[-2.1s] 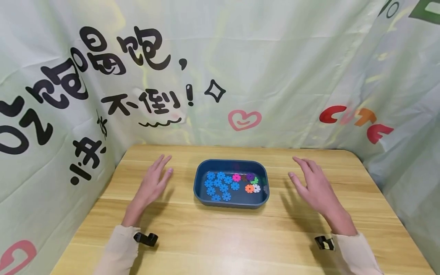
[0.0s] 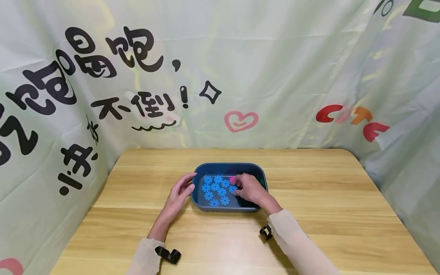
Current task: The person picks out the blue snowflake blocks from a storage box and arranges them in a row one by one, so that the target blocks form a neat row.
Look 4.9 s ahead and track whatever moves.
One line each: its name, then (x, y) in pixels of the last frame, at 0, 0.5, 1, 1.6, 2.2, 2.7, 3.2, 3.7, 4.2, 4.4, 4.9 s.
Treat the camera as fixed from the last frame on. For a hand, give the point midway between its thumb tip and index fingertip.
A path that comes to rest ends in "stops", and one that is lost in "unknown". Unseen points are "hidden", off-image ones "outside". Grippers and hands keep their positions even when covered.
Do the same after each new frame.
blue snowflake block: (232, 189) (233, 190) (234, 181) (259, 172) (274, 170) (276, 173) (274, 180) stops
right hand: (236, 191) (237, 190) (239, 180) (264, 170) (279, 170) (282, 174) (279, 180) (279, 182) (280, 176) (279, 170) (272, 168)

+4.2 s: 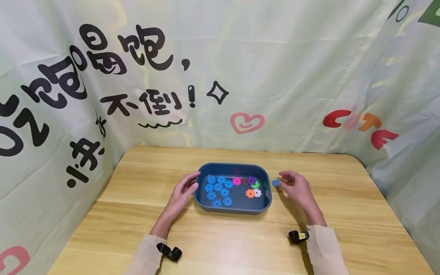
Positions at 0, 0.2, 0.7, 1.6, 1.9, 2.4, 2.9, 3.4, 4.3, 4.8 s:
blue snowflake block: (227, 202) (227, 202) (227, 202) (227, 202) (227, 202) (227, 202) (227, 199) (229, 192) (254, 177) (269, 172)
right hand: (284, 179) (284, 174) (276, 171) (243, 186) (238, 192) (232, 199) (232, 200) (234, 191) (258, 175) (274, 173)

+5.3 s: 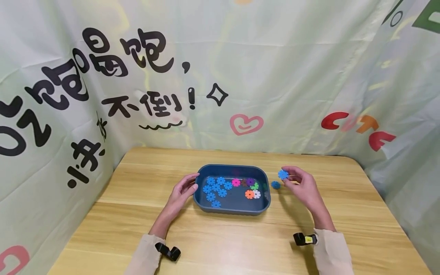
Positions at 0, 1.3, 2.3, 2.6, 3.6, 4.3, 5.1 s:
blue snowflake block: (283, 175) (285, 185) stops
right hand: (287, 175) (290, 187) (284, 175) (274, 175) (234, 183) (230, 188) (232, 182)

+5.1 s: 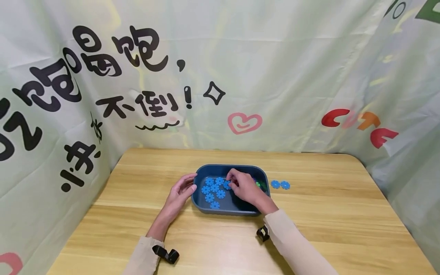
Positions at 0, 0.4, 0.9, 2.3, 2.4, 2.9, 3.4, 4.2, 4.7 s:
blue snowflake block: (228, 185) (232, 180) (246, 177) (284, 175) (286, 175) (296, 179) (297, 184) stops
right hand: (231, 182) (236, 179) (250, 177) (289, 176) (291, 175) (300, 179) (301, 186) (301, 188) (299, 180)

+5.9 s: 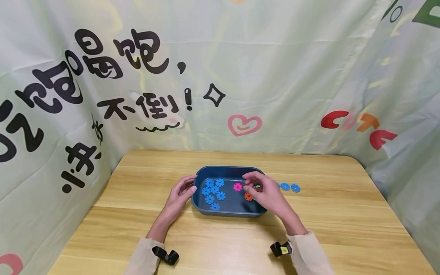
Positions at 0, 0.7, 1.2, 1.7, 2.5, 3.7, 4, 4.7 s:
blue snowflake block: (221, 196) (221, 196) (220, 195) (221, 195) (233, 184) (267, 179) (278, 177) (300, 176)
right hand: (247, 185) (226, 193) (224, 198) (226, 194) (237, 184) (271, 180) (283, 178) (305, 177)

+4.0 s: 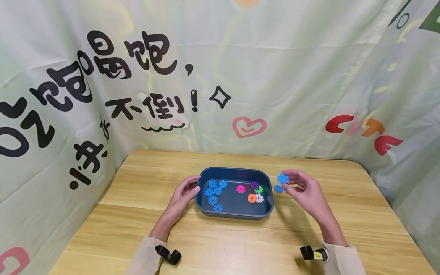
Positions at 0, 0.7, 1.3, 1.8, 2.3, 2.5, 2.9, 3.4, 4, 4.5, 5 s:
blue snowflake block: (283, 179) (304, 179) (311, 185) (311, 191) stops
right hand: (287, 180) (309, 180) (316, 186) (316, 193) (315, 195) (315, 195) (315, 194) (313, 183) (286, 180) (252, 188) (233, 196)

